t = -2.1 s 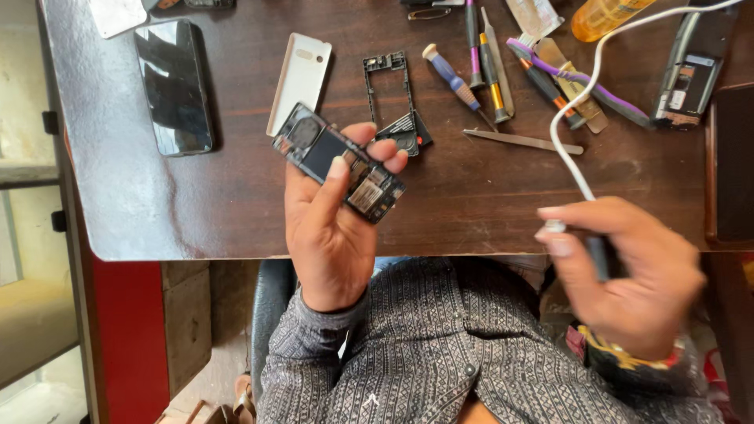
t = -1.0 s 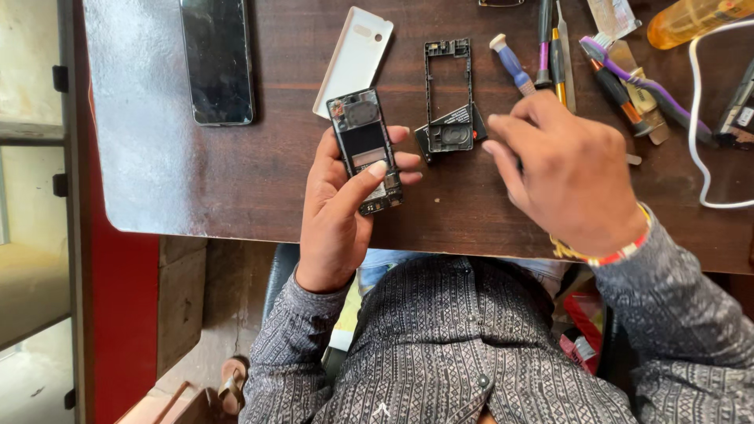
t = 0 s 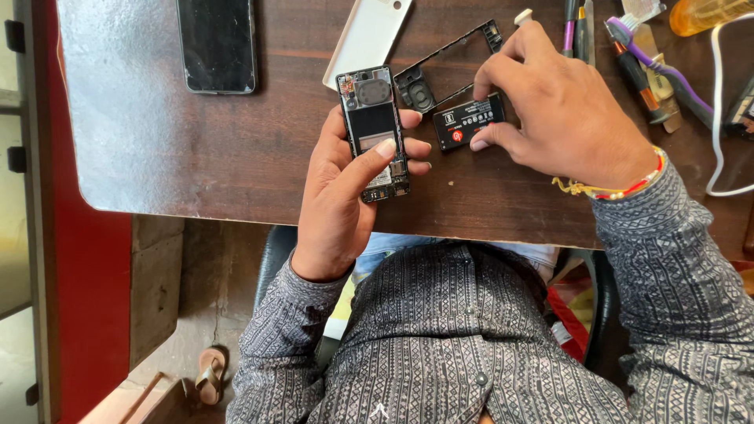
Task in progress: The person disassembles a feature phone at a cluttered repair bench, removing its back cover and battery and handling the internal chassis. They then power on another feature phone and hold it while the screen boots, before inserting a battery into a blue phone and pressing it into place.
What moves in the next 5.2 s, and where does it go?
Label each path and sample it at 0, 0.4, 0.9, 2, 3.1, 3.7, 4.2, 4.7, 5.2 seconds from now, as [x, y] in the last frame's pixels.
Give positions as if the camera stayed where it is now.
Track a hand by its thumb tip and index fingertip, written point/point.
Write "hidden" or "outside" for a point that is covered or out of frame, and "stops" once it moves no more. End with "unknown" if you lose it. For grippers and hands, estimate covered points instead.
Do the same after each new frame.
gold and black keypad phone: [373, 134] [376, 138] [410, 150] [439, 169] [433, 166] [436, 166] [430, 168] [439, 168] [442, 171]
black battery with red logos: [470, 122] [497, 135] [504, 150] [435, 189] [421, 184] [421, 185] [417, 184] [428, 187] [429, 191]
small dark charger block: hidden [561, 108] [594, 143] [487, 154] [509, 195] [499, 210] [515, 192] [501, 177] [491, 168]
left hand: [386, 144]/[384, 99] [391, 149]/[389, 105] [390, 136]/[428, 115] [393, 140]/[457, 130] [371, 139]/[449, 135] [382, 143]/[443, 131] [395, 144]/[444, 140] [400, 153]/[453, 132] [399, 155]/[456, 140]
right hand: [475, 145]/[486, 92] [512, 144]/[512, 128] [512, 159]/[512, 136] [424, 179]/[440, 139] [458, 173]/[452, 125] [453, 173]/[447, 136] [458, 171]/[460, 137] [433, 214]/[454, 141] [435, 211]/[460, 154]

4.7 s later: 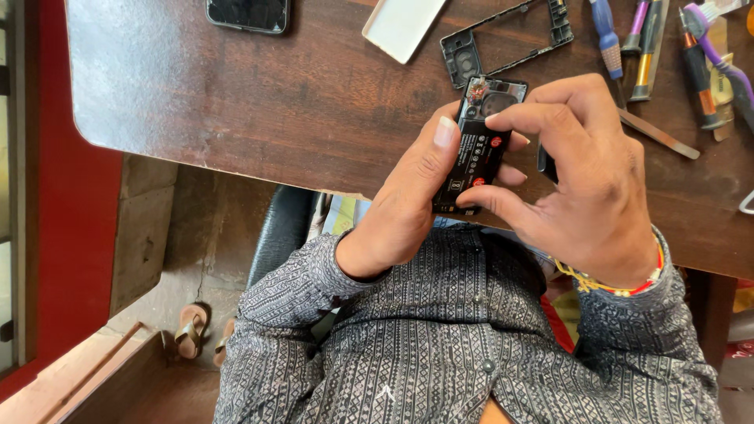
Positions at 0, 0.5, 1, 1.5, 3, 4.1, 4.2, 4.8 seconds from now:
gold and black keypad phone: [478, 146] [480, 149] [420, 104] [395, 82] [478, 132] [499, 149] [499, 150] [524, 174]
black battery with red logos: [476, 161] [477, 166] [572, 128] [557, 109] stops
black plastic phone frame: [507, 41] [507, 41] [507, 41] [511, 36] [502, 134] [500, 147] [500, 147] [532, 172]
small dark charger block: [547, 163] [537, 152] [663, 112] [568, 17] [532, 184] [543, 186] [543, 187] [623, 173]
left hand: [442, 122]/[496, 109] [440, 124]/[497, 119] [379, 80]/[438, 64] [327, 52]/[409, 31] [441, 100]/[505, 98] [459, 124]/[520, 107] [458, 124]/[520, 107] [503, 174]/[536, 149]
right hand: [462, 194]/[504, 117] [464, 191]/[509, 132] [587, 113]/[594, 97] [550, 54]/outside [443, 225]/[494, 123] [476, 231]/[530, 74] [476, 234]/[533, 73] [545, 167]/[572, 135]

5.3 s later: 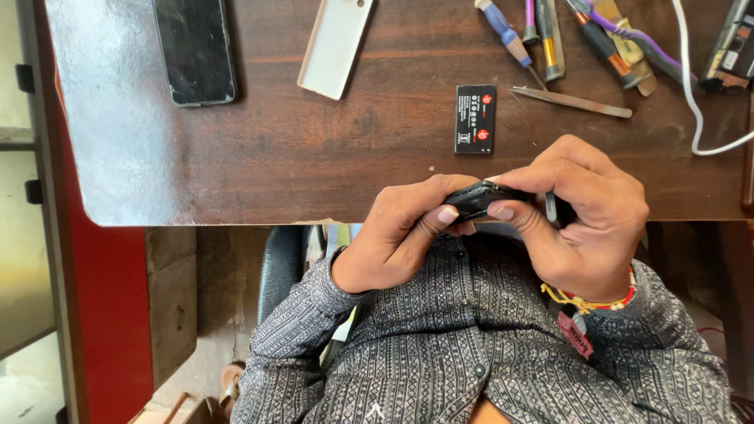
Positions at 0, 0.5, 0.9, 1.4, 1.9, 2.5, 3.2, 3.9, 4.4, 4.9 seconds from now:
gold and black keypad phone: [485, 201] [499, 221] [503, 220] [517, 216] [489, 215] [482, 222] [501, 196] [507, 210] [495, 205] [484, 185]
black plastic phone frame: [485, 205] [499, 223] [503, 223] [517, 218] [489, 217] hidden hidden hidden hidden hidden
small dark charger block: [558, 210] [566, 230] [620, 235] [616, 231] [572, 236] [549, 237] [607, 198] hidden hidden [587, 196]
left hand: [455, 207]/[481, 185] [471, 226]/[490, 198] [449, 222]/[468, 204] [455, 214]/[468, 186] [467, 215]/[476, 193] [472, 220]/[477, 202] [456, 208]/[460, 191] [470, 226]/[474, 208] [480, 231]/[484, 205] [445, 196]/[449, 176]
right hand: [492, 198]/[505, 178] [498, 216]/[514, 195] [550, 220]/[567, 203] [555, 210]/[560, 201] [509, 208]/[514, 197] [494, 218]/[504, 201] [544, 204]/[537, 175] [508, 224]/[519, 202] [534, 211]/[540, 191] [531, 187]/[543, 167]

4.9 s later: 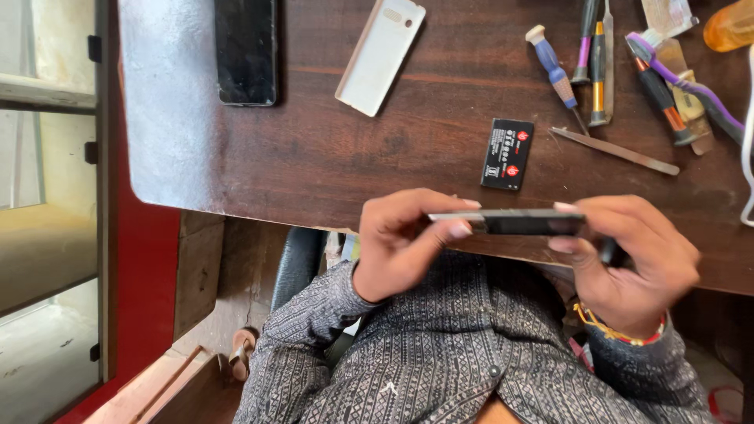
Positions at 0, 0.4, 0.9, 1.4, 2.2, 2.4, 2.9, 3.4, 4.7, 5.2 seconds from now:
gold and black keypad phone: [507, 221] [508, 210] [487, 239] [422, 164] [447, 169] [465, 180] [475, 186] [466, 197] [394, 33] [391, 32]
black battery with red logos: [507, 154] [507, 154] [507, 154] [507, 154] [554, 155] [542, 164] [475, 204] [457, 211] hidden hidden
black plastic phone frame: hidden hidden hidden [422, 164] [447, 169] [465, 180] [475, 186] [466, 197] hidden hidden
small dark charger block: [613, 252] [603, 237] [569, 268] [588, 230] [628, 148] [603, 158] [548, 206] hidden outside hidden
left hand: [465, 227]/[473, 207] [457, 222]/[476, 182] [486, 266]/[483, 191] [383, 155]/[438, 136] [380, 160]/[459, 140] [398, 166]/[475, 150] [414, 172]/[483, 159] [425, 177]/[484, 165] [392, 69]/outside [395, 60]/outside
right hand: [556, 230]/[571, 213] [570, 222]/[565, 213] [523, 255]/[528, 235] [509, 193]/[536, 138] [567, 147]/[593, 114] [572, 150]/[583, 128] [495, 192]/[516, 170] [468, 208]/[475, 180] outside outside

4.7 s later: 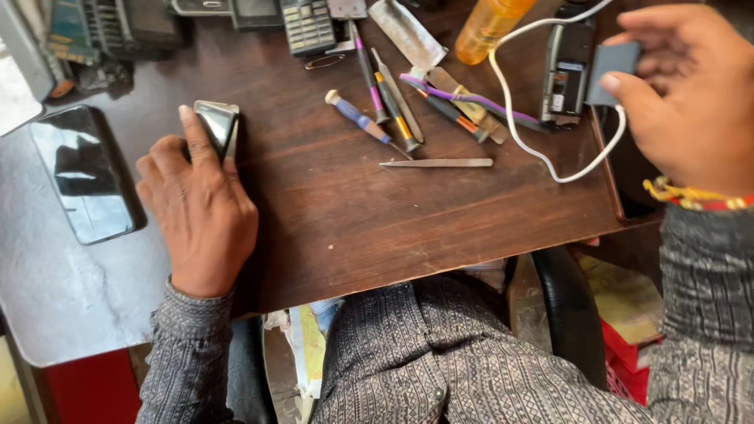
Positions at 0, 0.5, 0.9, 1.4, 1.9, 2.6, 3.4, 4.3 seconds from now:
gold and black keypad phone: [213, 137] [210, 137] [173, 141] [195, 134] [215, 133] [189, 128] [338, 210] [356, 227]
gold back cover with white inside: [232, 141] [232, 141] [232, 141] [232, 141] [222, 130] [206, 111] [357, 209] [371, 226]
left hand: [228, 164]/[181, 114] [228, 156]/[173, 113] [188, 157]/[144, 109] [216, 156]/[149, 113] [239, 162]/[173, 111] [188, 152]/[143, 99] [315, 237]/[317, 186] [331, 248]/[313, 213]
right hand: [610, 75]/[631, 30] [598, 80]/[604, 58] unknown

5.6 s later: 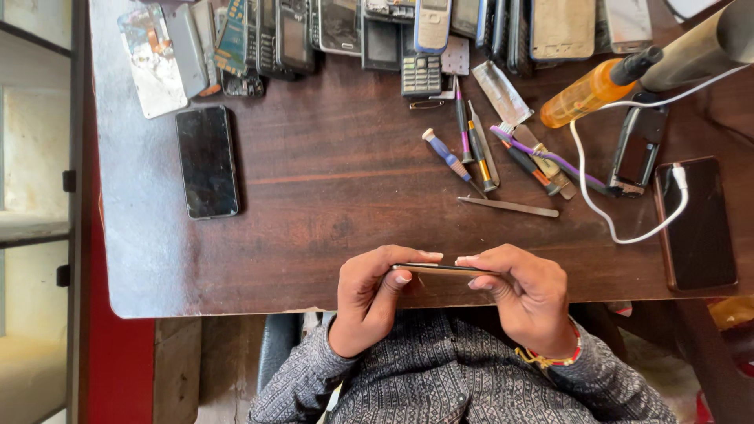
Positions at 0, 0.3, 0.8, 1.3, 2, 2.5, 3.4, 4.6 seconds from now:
gold and black keypad phone: [445, 267] [434, 253] [442, 237] [415, 229] [309, 153] [287, 125] [272, 129] [272, 129]
gold back cover with white inside: [445, 272] [434, 257] [441, 240] hidden hidden hidden hidden hidden
black and blue keypad phone: [500, 26] [500, 26] [500, 26] [500, 26] [496, 4] [515, 18] [445, 211] [418, 214]
left hand: [406, 266]/[426, 258] [396, 245]/[407, 227] [415, 241]/[408, 206] [399, 217]/[413, 193] [337, 162]/[294, 101] [305, 134]/[253, 87] [394, 192]/[405, 162] [430, 242]/[379, 149]
right hand: [479, 274]/[472, 261] [467, 282]/[464, 241] [470, 256]/[471, 223] [455, 287]/[438, 252] [474, 45]/[481, 48] [528, 38]/[551, 40] [496, 228]/[476, 200] [454, 254]/[442, 217]

